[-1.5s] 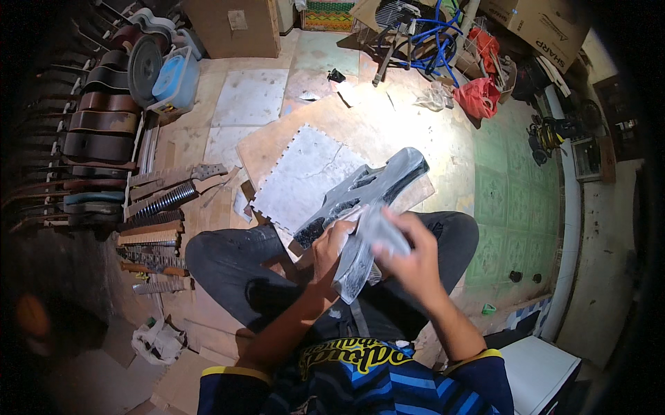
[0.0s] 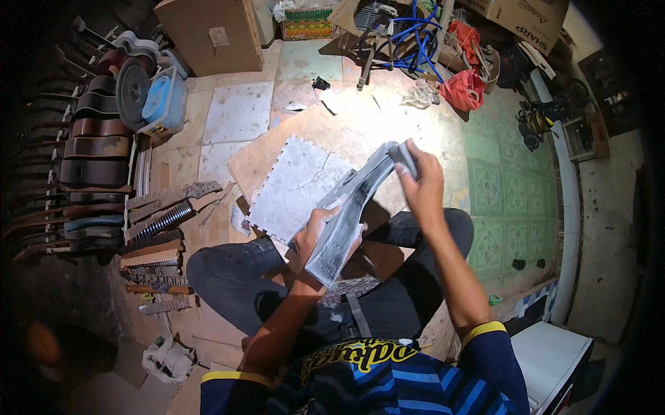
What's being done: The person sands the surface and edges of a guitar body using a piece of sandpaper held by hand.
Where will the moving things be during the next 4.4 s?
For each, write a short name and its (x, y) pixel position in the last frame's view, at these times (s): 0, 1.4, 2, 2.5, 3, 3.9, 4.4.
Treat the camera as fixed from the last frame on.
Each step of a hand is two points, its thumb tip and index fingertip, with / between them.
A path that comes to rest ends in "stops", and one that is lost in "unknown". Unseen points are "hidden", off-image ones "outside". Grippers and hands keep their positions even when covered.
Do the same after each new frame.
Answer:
grey-black guitar body: (348, 211) (354, 207) (352, 204) (357, 204) (356, 200) (352, 197) (355, 203)
grey sanding block: (403, 160) (399, 162) (388, 179) (408, 157) stops
right hand: (398, 169)/(409, 144) (389, 180)/(398, 154) (382, 189)/(393, 163) (399, 165)/(408, 145) (402, 164)/(413, 144) (395, 168)/(405, 148) (394, 173)/(402, 149)

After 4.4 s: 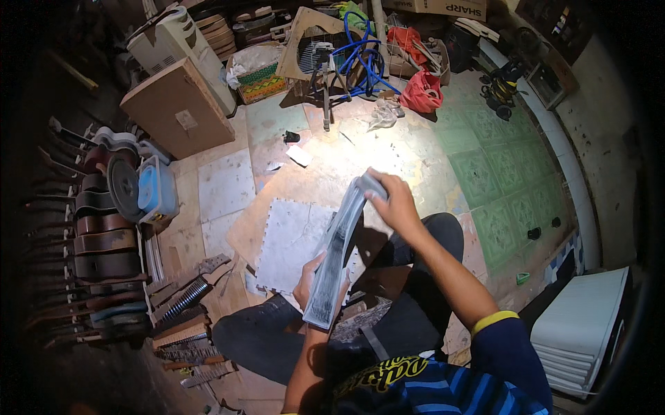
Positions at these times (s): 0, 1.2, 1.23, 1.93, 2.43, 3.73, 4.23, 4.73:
grey-black guitar body: (337, 245) (340, 249) (334, 250) (335, 247) (329, 253) (323, 247) (329, 246) (327, 243)
grey sanding block: (372, 187) (370, 189) (362, 204) (362, 197) (348, 212) (375, 198) (366, 216) (381, 195)
left hand: (342, 273)/(320, 256) (353, 281)/(329, 261) (350, 281)/(326, 261) (340, 273)/(315, 255) (340, 268)/(315, 254) (333, 270)/(310, 256) (335, 269)/(313, 254) (327, 268)/(304, 251)
right hand: (364, 206)/(364, 182) (370, 208)/(366, 182) (363, 221)/(357, 195) (357, 218)/(352, 194) (351, 234)/(340, 212) (380, 207)/(371, 172) (368, 234)/(350, 189) (374, 206)/(375, 178)

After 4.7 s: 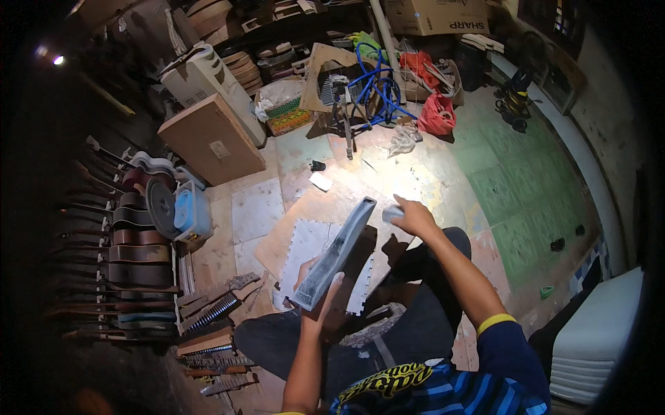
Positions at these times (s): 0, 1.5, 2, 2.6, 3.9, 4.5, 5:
grey-black guitar body: (339, 252) (336, 262) (327, 265) (328, 265) (336, 264) stops
grey sanding block: (393, 213) (346, 301) (341, 314) (345, 286) (347, 293) (348, 295) (349, 288)
left hand: (339, 274)/(319, 259) (350, 298)/(327, 292) (351, 298)/(332, 284) (356, 296)/(334, 282) (361, 303)/(345, 284) (356, 300)/(338, 283) (351, 299)/(334, 289)
right hand: (386, 223)/(387, 198) (346, 310)/(341, 278) (346, 325)/(333, 296) (348, 319)/(339, 283) (351, 327)/(340, 291) (352, 331)/(340, 300) (353, 324)/(345, 293)

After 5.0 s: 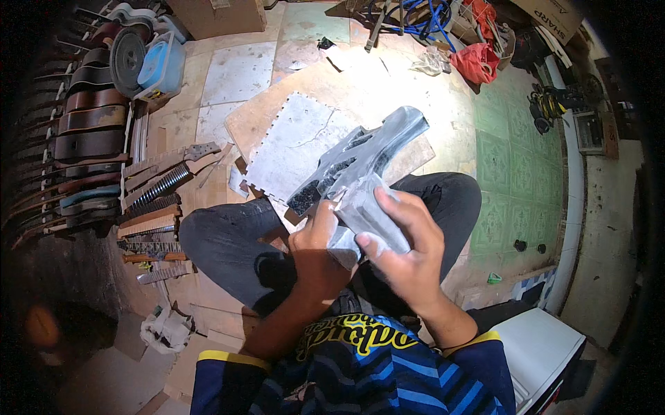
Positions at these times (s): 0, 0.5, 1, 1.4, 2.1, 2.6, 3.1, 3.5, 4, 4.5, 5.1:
grey sanding block: (374, 216) (390, 200) (389, 214) (380, 245) (391, 196) (391, 192) (383, 187) (362, 256) (363, 245) (373, 234) (363, 268)
left hand: (371, 231)/(343, 205) (370, 230)/(347, 205) (367, 228)/(346, 206) (366, 229)/(344, 201) (372, 225)/(345, 202) (373, 229)/(347, 198) (372, 225)/(344, 192) (366, 223)/(340, 188) (369, 221)/(346, 193) (373, 228)/(348, 201) (374, 230)/(348, 198)
right hand: (361, 266)/(370, 224) (373, 234)/(387, 196) (371, 234)/(386, 195) (371, 252)/(388, 212) (371, 233)/(390, 190) (372, 225)/(393, 183) (369, 220)/(386, 180) (359, 261)/(369, 218) (359, 257)/(368, 213) (361, 262)/(369, 222) (357, 275)/(367, 236)

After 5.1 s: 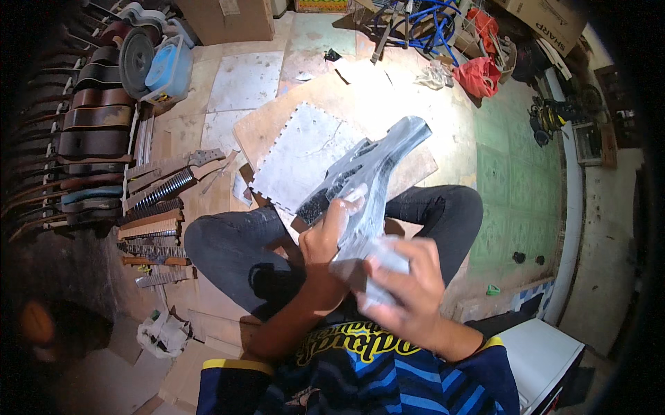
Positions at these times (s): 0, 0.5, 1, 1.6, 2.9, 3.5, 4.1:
grey-black guitar body: (366, 178) (364, 175) (371, 162) (349, 145) (363, 157) (375, 180) (374, 180)
grey sanding block: (372, 270) (373, 256) (440, 125) (384, 180) (385, 169) (413, 181) (413, 181)
small whitish sandpaper piece: hidden hidden hidden hidden hidden (400, 228) (371, 229)
left hand: (379, 237)/(355, 206) (368, 230)/(348, 206) (352, 200)/(327, 178) (304, 177)/(281, 152) (303, 191)/(290, 168) (348, 229)/(333, 195) (358, 256)/(354, 213)
right hand: (364, 279)/(375, 241) (367, 263)/(380, 227) (429, 130)/(442, 117) (379, 183)/(388, 172) (390, 167)/(400, 165) (382, 239)/(392, 204) (375, 262)/(365, 235)

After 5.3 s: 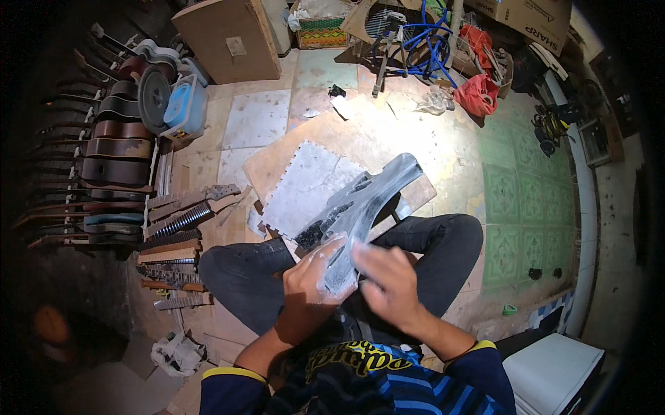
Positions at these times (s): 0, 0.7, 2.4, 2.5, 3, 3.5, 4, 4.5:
small whitish sandpaper piece: (359, 255) (355, 267) (343, 248) (344, 255) (344, 260) (346, 258) (349, 248) (353, 238)
left hand: (351, 275)/(341, 241) (345, 269)/(333, 229) (345, 269)/(325, 221) stops
right hand: (368, 280)/(353, 257) (362, 289)/(347, 261) (357, 277)/(339, 250) (356, 276)/(339, 249) (356, 278)/(338, 252) (355, 276)/(339, 251) (363, 269)/(344, 244) (360, 264)/(344, 241)

